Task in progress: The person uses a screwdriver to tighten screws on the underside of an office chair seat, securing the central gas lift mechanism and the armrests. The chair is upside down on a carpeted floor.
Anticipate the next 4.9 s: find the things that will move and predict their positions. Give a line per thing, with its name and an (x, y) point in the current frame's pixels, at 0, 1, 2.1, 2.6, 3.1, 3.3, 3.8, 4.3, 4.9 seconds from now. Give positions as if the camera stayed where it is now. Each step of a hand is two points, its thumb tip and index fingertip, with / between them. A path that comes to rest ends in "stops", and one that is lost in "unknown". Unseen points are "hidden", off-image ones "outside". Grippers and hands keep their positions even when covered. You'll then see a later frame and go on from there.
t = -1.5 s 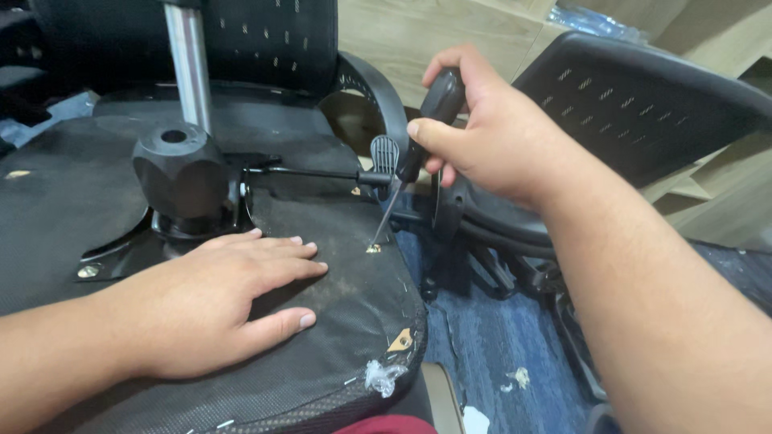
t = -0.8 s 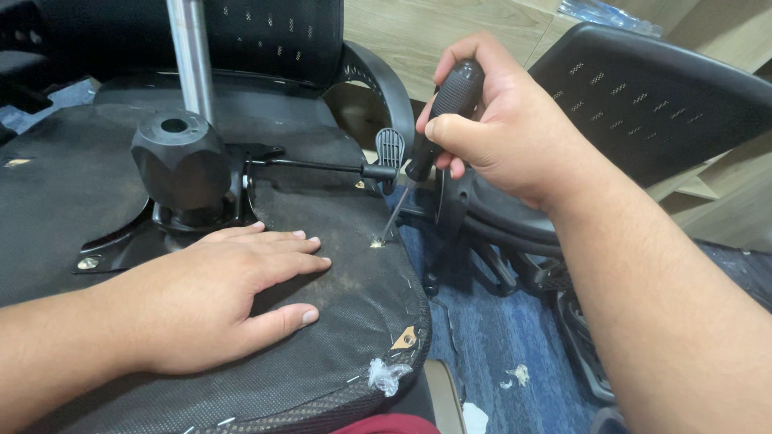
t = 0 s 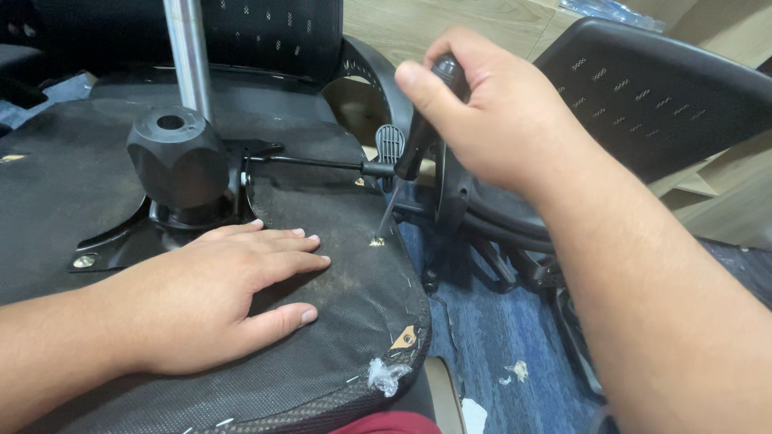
black-handled screwdriver: (415, 149) (415, 153) (410, 153) (408, 151) (410, 149) (418, 151) (425, 152) (401, 154) (390, 156)
right hand: (411, 85)/(431, 77) (410, 98)/(439, 84) (400, 104)/(420, 87) (392, 113)/(408, 84) (403, 101)/(431, 72) (417, 95)/(447, 77) (428, 97)/(456, 82) (380, 88)/(408, 76) (374, 109)/(383, 78)

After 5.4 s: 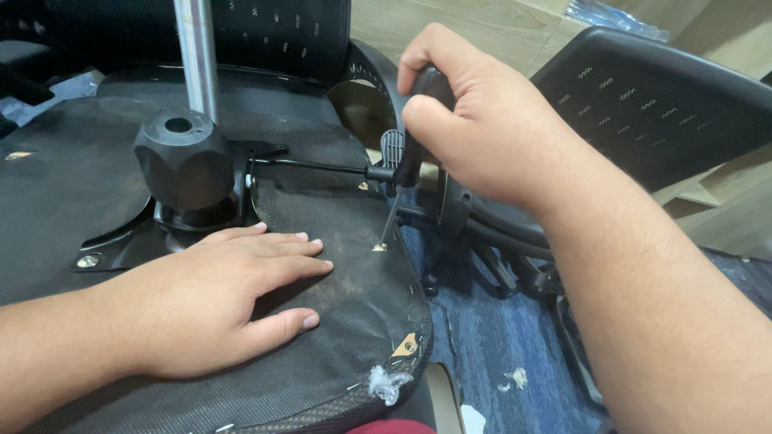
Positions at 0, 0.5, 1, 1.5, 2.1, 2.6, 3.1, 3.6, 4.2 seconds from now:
right hand: (410, 113)/(407, 88) (406, 100)/(431, 79) (382, 105)/(400, 86) (408, 120)/(410, 92) (397, 99)/(424, 87) (411, 102)/(410, 85) (415, 103)/(422, 82) (411, 105)/(419, 87) (408, 96)/(424, 89)

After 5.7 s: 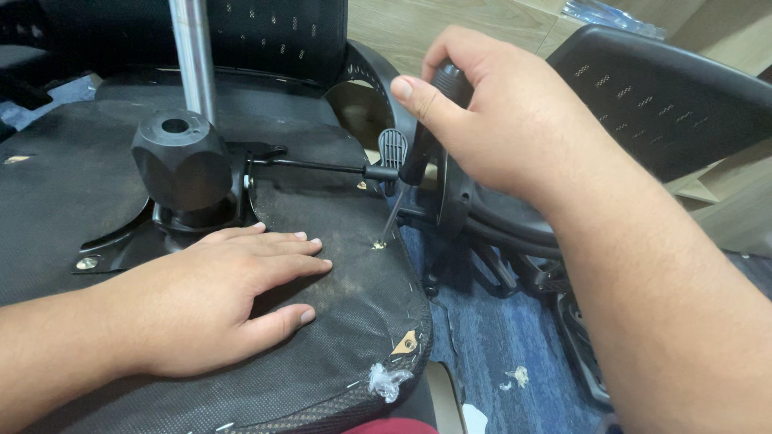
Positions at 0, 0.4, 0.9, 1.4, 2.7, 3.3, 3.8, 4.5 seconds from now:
right hand: (411, 94)/(430, 83) (420, 88)/(444, 79) (421, 87)/(443, 81) (418, 94)/(442, 81) (412, 78)/(418, 68) (422, 94)/(437, 85) (418, 94)/(433, 74) (420, 92)/(428, 83)

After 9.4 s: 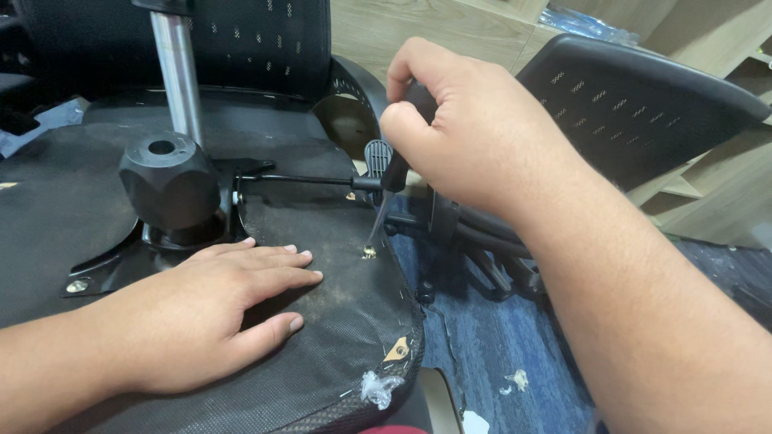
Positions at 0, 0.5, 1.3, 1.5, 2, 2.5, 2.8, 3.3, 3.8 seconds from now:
right hand: (396, 113)/(399, 98) (403, 111)/(404, 94) (405, 110)/(412, 98) (398, 108)/(406, 94) (386, 112)/(402, 96) (378, 108)/(396, 94) (396, 111)/(396, 94) (399, 106)/(400, 93) (394, 112)/(391, 88)

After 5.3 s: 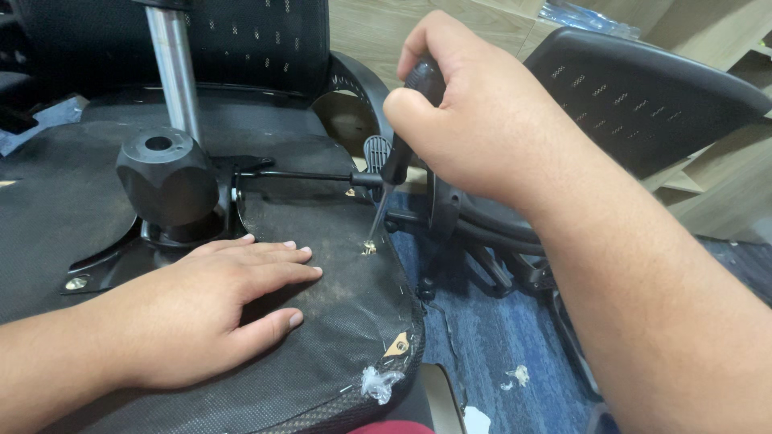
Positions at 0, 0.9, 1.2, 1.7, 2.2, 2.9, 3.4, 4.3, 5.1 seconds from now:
right hand: (398, 101)/(408, 71) (408, 104)/(412, 81) (393, 94)/(409, 80) (392, 92)/(405, 75) (398, 94)/(411, 80) (405, 95)/(404, 76) (388, 95)/(397, 80) stops

